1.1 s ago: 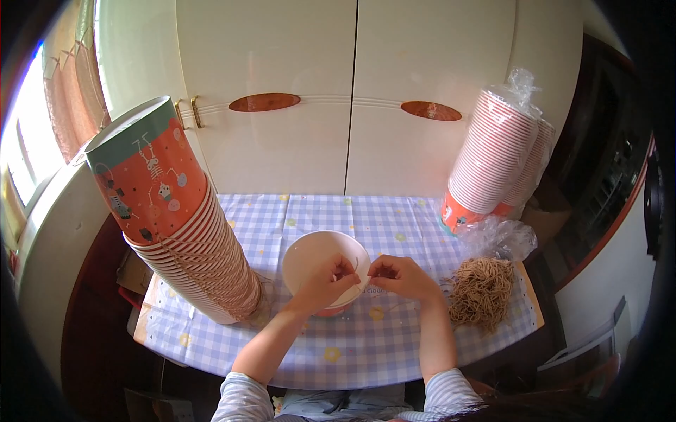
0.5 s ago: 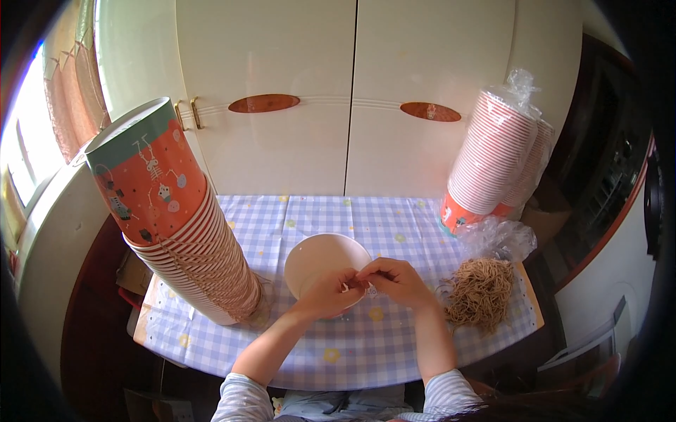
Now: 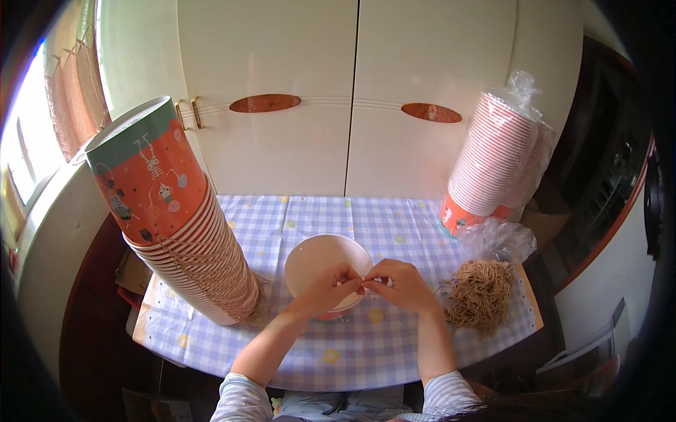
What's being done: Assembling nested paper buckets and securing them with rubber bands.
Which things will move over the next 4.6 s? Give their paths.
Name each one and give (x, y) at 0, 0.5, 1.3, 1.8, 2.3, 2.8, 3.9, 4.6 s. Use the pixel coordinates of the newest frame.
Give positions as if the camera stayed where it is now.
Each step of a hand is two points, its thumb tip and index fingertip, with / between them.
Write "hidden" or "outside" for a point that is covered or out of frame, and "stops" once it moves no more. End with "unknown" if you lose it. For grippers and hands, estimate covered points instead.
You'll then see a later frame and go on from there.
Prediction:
left hand: (359, 283)/(358, 285) (356, 284)/(350, 281) (358, 288)/(352, 287) (360, 295)/(358, 294) (353, 291)/(350, 286) (360, 287)/(355, 285) (359, 287)/(353, 280) (357, 287)/(355, 270)

